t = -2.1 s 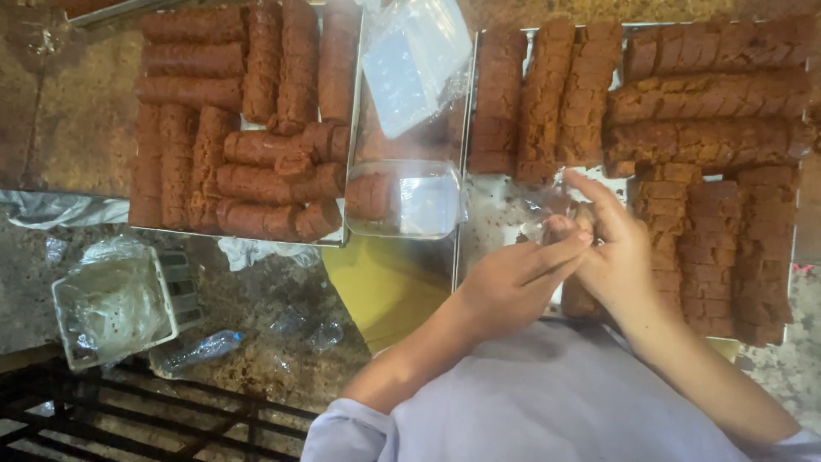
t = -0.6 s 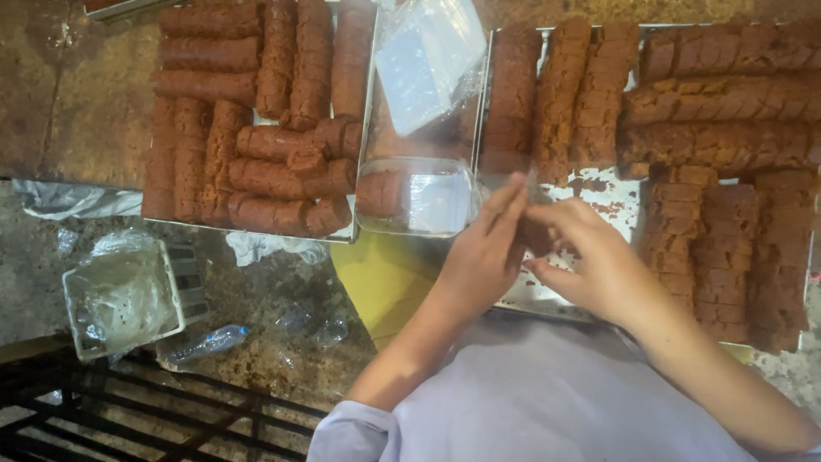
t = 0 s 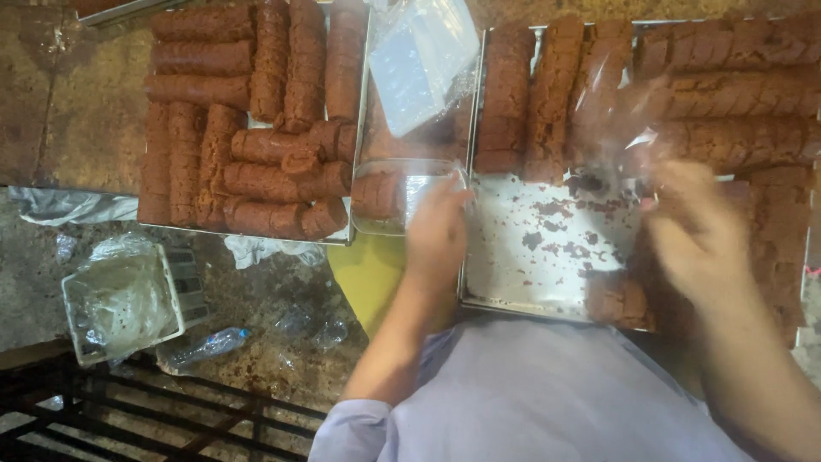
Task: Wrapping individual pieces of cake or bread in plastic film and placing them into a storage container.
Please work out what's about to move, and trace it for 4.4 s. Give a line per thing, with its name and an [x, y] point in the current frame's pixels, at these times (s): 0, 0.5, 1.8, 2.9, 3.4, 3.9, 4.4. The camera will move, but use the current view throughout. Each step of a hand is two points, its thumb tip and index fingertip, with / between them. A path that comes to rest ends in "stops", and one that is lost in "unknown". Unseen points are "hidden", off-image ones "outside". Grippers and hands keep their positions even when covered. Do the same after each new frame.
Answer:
brown cake slice: [613, 298] [567, 257] [550, 225] hidden hidden hidden hidden
brown cake slice: hidden hidden hidden [601, 227] [566, 232] [561, 220] hidden
clear plastic wrapper: [430, 193] [445, 204] [536, 181] hidden hidden hidden hidden
clear plastic wrapper: hidden hidden [438, 202] [454, 192] [554, 200] [552, 217] hidden
left hand: [450, 209]/[469, 196] [445, 208]/[448, 204] [532, 224]/[538, 185] [453, 208]/[464, 187] [542, 233]/[557, 193] [551, 265]/[565, 257] [452, 205]/[459, 216]
right hand: [656, 210]/[645, 172] [555, 254]/[560, 257] [553, 260]/[560, 201] [622, 205]/[590, 214] [551, 257]/[559, 216] [591, 237]/[563, 222] [554, 202]/[527, 170]

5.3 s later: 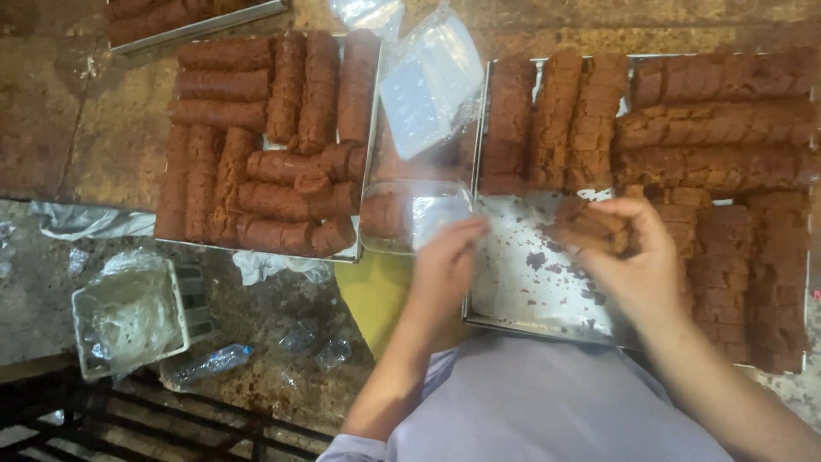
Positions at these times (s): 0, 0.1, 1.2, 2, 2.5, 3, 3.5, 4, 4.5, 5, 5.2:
brown cake slice: [588, 228] [540, 245] [603, 155] hidden hidden hidden hidden hidden hidden hidden hidden
brown cake slice: hidden hidden hidden [576, 192] [552, 220] hidden hidden hidden hidden hidden hidden
brown cake slice: hidden hidden hidden hidden [582, 161] [583, 170] [532, 227] [591, 107] hidden hidden hidden
brown cake slice: hidden hidden hidden hidden hidden [543, 182] [543, 182] [543, 182] [539, 181] [521, 233] [516, 215]
clear plastic wrapper: [467, 221] [511, 227] [609, 155] hidden hidden hidden hidden hidden hidden hidden hidden
clear plastic wrapper: hidden hidden [431, 216] [497, 208] [543, 212] hidden hidden hidden hidden hidden hidden
clear plastic wrapper: hidden hidden hidden hidden [436, 220] [455, 213] [530, 214] [590, 108] hidden hidden hidden
clear plastic wrapper: hidden hidden hidden hidden hidden hidden hidden [431, 216] [442, 218] [509, 201] [510, 210]
left hand: [470, 246]/[488, 223] [514, 271]/[527, 217] [467, 234]/[481, 215] [503, 252]/[520, 208] [550, 277]/[564, 263] [470, 232]/[458, 238] [516, 241]/[531, 204] [473, 225]/[482, 211] [454, 229]/[457, 220] [506, 238]/[513, 204] [518, 253]/[524, 231]
right hand: [582, 249]/[599, 210] [560, 257]/[564, 221] [628, 197]/[638, 149] [586, 215]/[611, 177] [567, 245]/[580, 186] [584, 195]/[590, 176] [543, 255]/[537, 244] [587, 208]/[604, 134] [540, 211]/[530, 180] [523, 252]/[513, 229] [536, 240]/[541, 184]

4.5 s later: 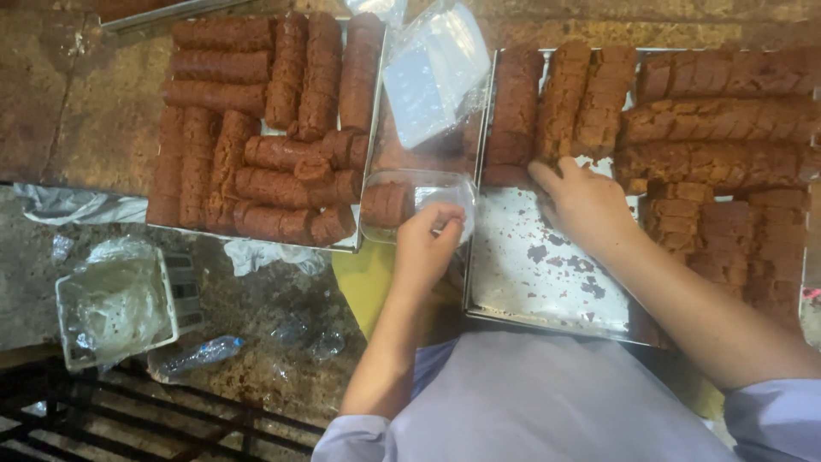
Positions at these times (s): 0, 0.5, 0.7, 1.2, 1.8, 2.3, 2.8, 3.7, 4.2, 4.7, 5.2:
brown cake slice: [545, 175] [529, 225] [525, 207] hidden hidden hidden hidden hidden hidden hidden hidden
brown cake slice: [505, 176] [505, 176] [502, 180] [495, 189] [516, 215] [497, 261] [481, 300] [545, 232] hidden hidden hidden
brown cake slice: hidden hidden hidden hidden hidden hidden [550, 156] [550, 156] [555, 154] [539, 183] [524, 213]
clear plastic wrapper: [448, 209] [519, 193] [520, 202] hidden hidden hidden hidden hidden hidden hidden hidden
clear plastic wrapper: hidden hidden [441, 214] [451, 208] [500, 191] [502, 210] [450, 209] [536, 224] hidden hidden hidden
clear plastic wrapper: hidden hidden hidden hidden hidden hidden hidden [441, 214] [443, 203] [467, 201] [512, 204]
left hand: [459, 221]/[463, 212] [513, 230]/[522, 196] [525, 245]/[533, 223] [471, 222]/[465, 222] [491, 229]/[497, 187] [494, 229]/[499, 199] [437, 218]/[449, 199] [515, 263]/[528, 247] [466, 230]/[468, 219] [476, 236]/[484, 199] [538, 265]/[559, 245]
right hand: [545, 205]/[536, 173] [529, 245]/[521, 221] [544, 233]/[551, 176] [502, 203]/[510, 191] [512, 251]/[509, 199] [521, 252]/[511, 230] [483, 310]/[478, 276] [562, 212]/[573, 164] [559, 187]/[555, 171] [541, 212]/[559, 165] [508, 217]/[516, 169]

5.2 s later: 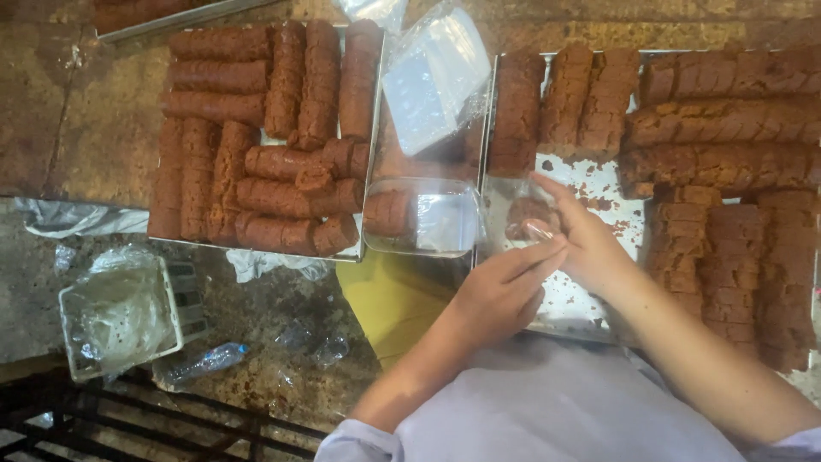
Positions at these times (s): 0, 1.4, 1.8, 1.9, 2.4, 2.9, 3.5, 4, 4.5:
brown cake slice: hidden [515, 143] [512, 161] [519, 150] [516, 232] hidden hidden hidden hidden
brown cake slice: hidden hidden hidden hidden hidden hidden [517, 208] [543, 213] hidden
brown cake slice: hidden hidden hidden hidden hidden hidden [507, 184] [507, 184] [500, 199]
clear plastic wrapper: hidden [445, 215] [456, 221] [455, 220] [514, 194] hidden hidden hidden hidden
clear plastic wrapper: hidden hidden hidden hidden [444, 216] [449, 212] [479, 212] [538, 213] hidden
left hand: [545, 271]/[567, 252] [483, 244]/[499, 229] [467, 233]/[465, 229] [460, 232]/[456, 224] [496, 236]/[503, 199] [471, 230]/[469, 225] [502, 243]/[514, 207] [540, 268]/[553, 248] [471, 231]/[470, 229]
right hand: [514, 223]/[521, 175] [582, 197]/[585, 137] [517, 180]/[514, 147] [533, 160]/[550, 125] [505, 250]/[502, 215] [564, 168]/[564, 117] [530, 234]/[537, 193] [528, 218]/[529, 188] [502, 212]/[508, 191]

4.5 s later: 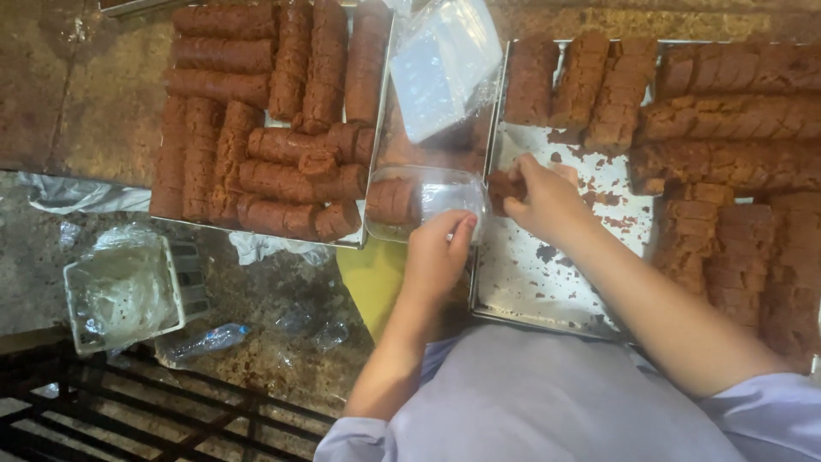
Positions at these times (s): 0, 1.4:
brown cake slice: [607, 145] [631, 134]
right hand: [507, 203]/[515, 182] [639, 130]/[659, 103]

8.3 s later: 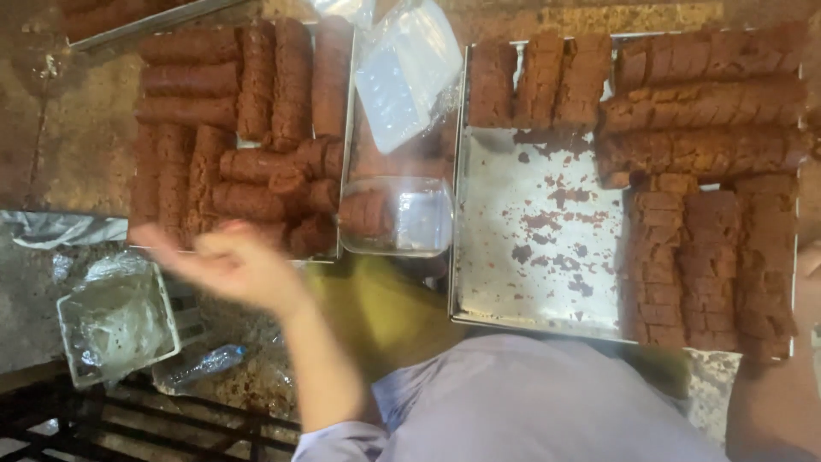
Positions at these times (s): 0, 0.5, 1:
left hand: [220, 234]/[156, 240] [92, 278]/[6, 290] [295, 216]/[285, 198]

